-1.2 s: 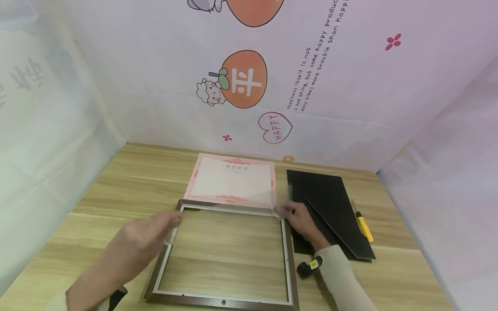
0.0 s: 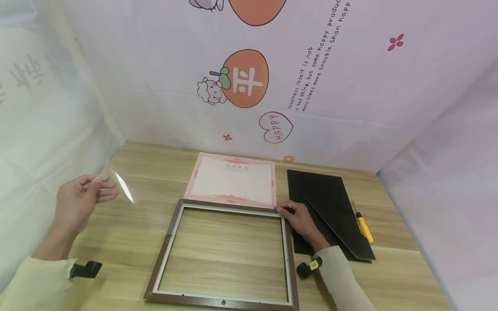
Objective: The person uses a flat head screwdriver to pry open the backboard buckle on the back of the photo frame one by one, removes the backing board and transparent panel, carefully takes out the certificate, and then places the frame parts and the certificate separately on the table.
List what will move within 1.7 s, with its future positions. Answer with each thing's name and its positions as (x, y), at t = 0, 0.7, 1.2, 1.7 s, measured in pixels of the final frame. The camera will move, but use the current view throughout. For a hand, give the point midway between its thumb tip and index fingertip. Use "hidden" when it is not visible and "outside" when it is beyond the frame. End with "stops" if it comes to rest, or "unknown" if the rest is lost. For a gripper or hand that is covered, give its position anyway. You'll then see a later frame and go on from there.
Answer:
transparent panel: (132, 212) (126, 221) (126, 225) (123, 224)
left hand: (112, 178) (113, 193) (110, 195) (108, 193)

